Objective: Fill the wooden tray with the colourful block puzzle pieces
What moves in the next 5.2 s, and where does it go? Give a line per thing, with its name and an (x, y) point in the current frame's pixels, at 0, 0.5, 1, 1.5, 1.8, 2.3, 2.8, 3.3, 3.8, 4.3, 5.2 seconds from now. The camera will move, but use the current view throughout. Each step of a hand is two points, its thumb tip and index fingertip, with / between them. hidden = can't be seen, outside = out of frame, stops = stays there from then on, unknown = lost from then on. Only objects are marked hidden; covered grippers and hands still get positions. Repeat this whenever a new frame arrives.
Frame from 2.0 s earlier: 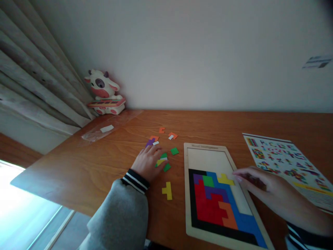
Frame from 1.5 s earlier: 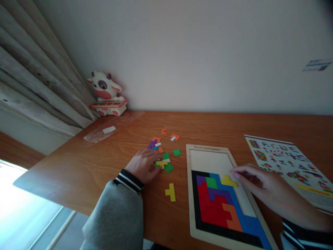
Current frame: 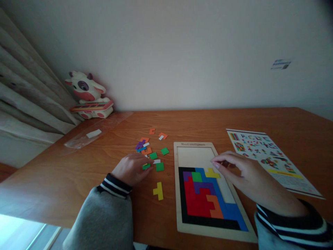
green square puzzle piece: (160, 167) (160, 166) (162, 176) (161, 181) (186, 173) (222, 186) stops
green square puzzle piece: (147, 167) (147, 166) (149, 169) (150, 168) (155, 159) (213, 194) (217, 193) (228, 196) stops
left hand: (150, 166)/(154, 164) (146, 169)/(149, 166) (148, 172)/(152, 166) (150, 170)/(152, 164) (162, 160)/(162, 159) (217, 195)/(216, 190) (221, 198)/(222, 193) (240, 225)/(235, 205) (236, 221)/(233, 203) (235, 218)/(232, 208) (233, 217)/(229, 210)
right hand: (216, 164)/(211, 164) (169, 184)/(157, 171) (166, 181)/(158, 179) (165, 185)/(157, 178) (190, 179)/(183, 171) (225, 185)/(220, 181) (223, 180)/(222, 176) (225, 182)/(224, 176) (224, 181)/(223, 181) (222, 176)/(212, 169) (224, 173)/(209, 168)

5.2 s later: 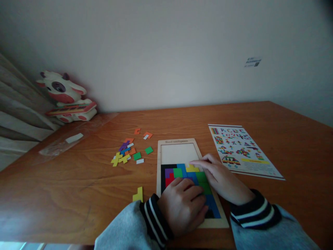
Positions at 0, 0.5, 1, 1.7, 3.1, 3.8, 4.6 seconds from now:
yellow T-shaped puzzle piece: (139, 195) (139, 195) (139, 195) (139, 195) (139, 195) (138, 175) (153, 176)
green square puzzle piece: (137, 156) (137, 156) (137, 156) (145, 151) stops
left hand: (208, 208)/(206, 201) (173, 196)/(170, 165) (143, 166)/(136, 145) (138, 157)/(138, 148) (141, 173)/(137, 163) (141, 176)/(142, 172) (155, 183)/(155, 170)
right hand: (202, 167)/(190, 164) (201, 163)/(194, 157) (206, 163)/(201, 156) (205, 163)/(201, 157) (199, 165)/(195, 160) (210, 157)/(208, 152) (186, 171)/(182, 167)

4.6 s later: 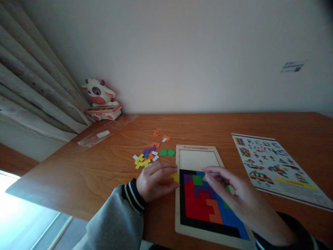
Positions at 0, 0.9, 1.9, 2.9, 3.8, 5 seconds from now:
yellow T-shaped puzzle piece: (175, 177) (220, 168) (222, 175) (216, 178) stops
yellow T-shaped puzzle piece: (146, 163) (146, 163) (145, 164) (143, 161) (185, 163) (203, 167)
yellow T-shaped puzzle piece: (140, 158) (140, 158) (140, 161) (139, 164) (184, 166) (192, 177)
wooden puzzle tray: (205, 186) (205, 186) (205, 186) (205, 186) (200, 185) (198, 185)
left hand: (176, 184)/(177, 171) (146, 160)/(145, 153) (148, 166)/(145, 155) (149, 162)/(150, 156) (195, 167)/(189, 161) (193, 179)/(193, 180)
right hand: (209, 178)/(204, 173) (221, 167)/(217, 163) (221, 170)/(218, 170) (222, 170)/(218, 169) (205, 168)/(201, 164) (208, 167)/(201, 164)

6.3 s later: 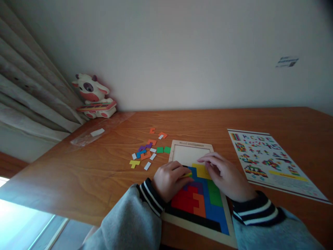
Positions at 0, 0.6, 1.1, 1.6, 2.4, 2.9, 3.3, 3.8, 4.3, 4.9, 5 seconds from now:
yellow T-shaped puzzle piece: (187, 175) (199, 163) (211, 154) (211, 156) (206, 160) (206, 165) stops
yellow T-shaped puzzle piece: (134, 163) (134, 163) (134, 163) (134, 163) (134, 163) (134, 163) (134, 163) (134, 163) (132, 164) (138, 170) (139, 171)
left hand: (193, 179)/(190, 173) (193, 178)/(189, 171) (183, 175)/(184, 174) (178, 175)/(178, 176) (178, 178)/(180, 180) (178, 178)/(181, 180) (178, 178)/(181, 180) (163, 163)/(163, 163) (140, 157)/(130, 161) (147, 162)/(142, 165) (149, 161)/(145, 164)
right hand: (207, 163)/(198, 163) (204, 164)/(202, 163) (216, 158)/(215, 155) (216, 159)/(214, 155) (209, 160)/(207, 159) (211, 163)/(207, 163) (204, 163)/(205, 163) (209, 160)/(209, 157) (211, 157)/(212, 152) stops

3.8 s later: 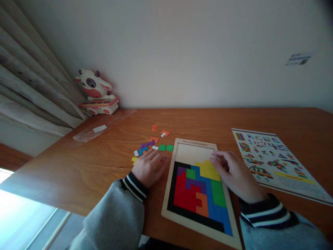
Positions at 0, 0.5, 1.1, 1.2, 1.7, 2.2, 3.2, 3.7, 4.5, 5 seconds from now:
yellow T-shaped puzzle piece: (134, 160) (134, 160) (141, 167) (142, 168) (148, 174) stops
orange U-shaped puzzle piece: (148, 153) (148, 153) (148, 153) (148, 153) (150, 152) (151, 152) (151, 155) (164, 156) (216, 157) (222, 156)
left hand: (166, 161)/(166, 161) (142, 154)/(132, 157) (150, 159)/(145, 162) (151, 159)/(148, 162) (155, 161)/(151, 155) (149, 158)/(151, 154) (149, 157)/(153, 153) (163, 159)/(166, 159) (168, 162)/(172, 158) (170, 179)/(176, 171)
right hand: (213, 159)/(213, 156) (215, 156)/(216, 151) (216, 156)/(215, 152) (215, 157)/(215, 152) (214, 157)/(215, 153) (214, 157)/(214, 154) (212, 158)/(213, 154) (212, 158)/(213, 155) (217, 160)/(213, 160) (225, 161)/(222, 161)

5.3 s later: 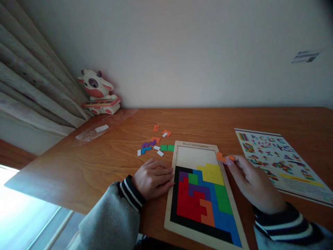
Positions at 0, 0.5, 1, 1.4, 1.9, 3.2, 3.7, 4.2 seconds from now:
orange U-shaped puzzle piece: (225, 158) (228, 162) (227, 162) (226, 162) (222, 141) (191, 173) stops
left hand: (172, 181)/(177, 176) (171, 183)/(177, 177) (153, 160)/(153, 151) (150, 157)/(149, 147) (156, 150)/(154, 141) (158, 149)/(158, 143) (162, 153)/(158, 144) (159, 150)/(159, 145)
right hand: (228, 162)/(226, 164) (231, 168)/(228, 165) (231, 169)/(229, 166) (230, 168)/(227, 166) (229, 145)/(226, 143) (191, 180)/(192, 174) (194, 173)/(196, 173) (202, 165)/(202, 166)

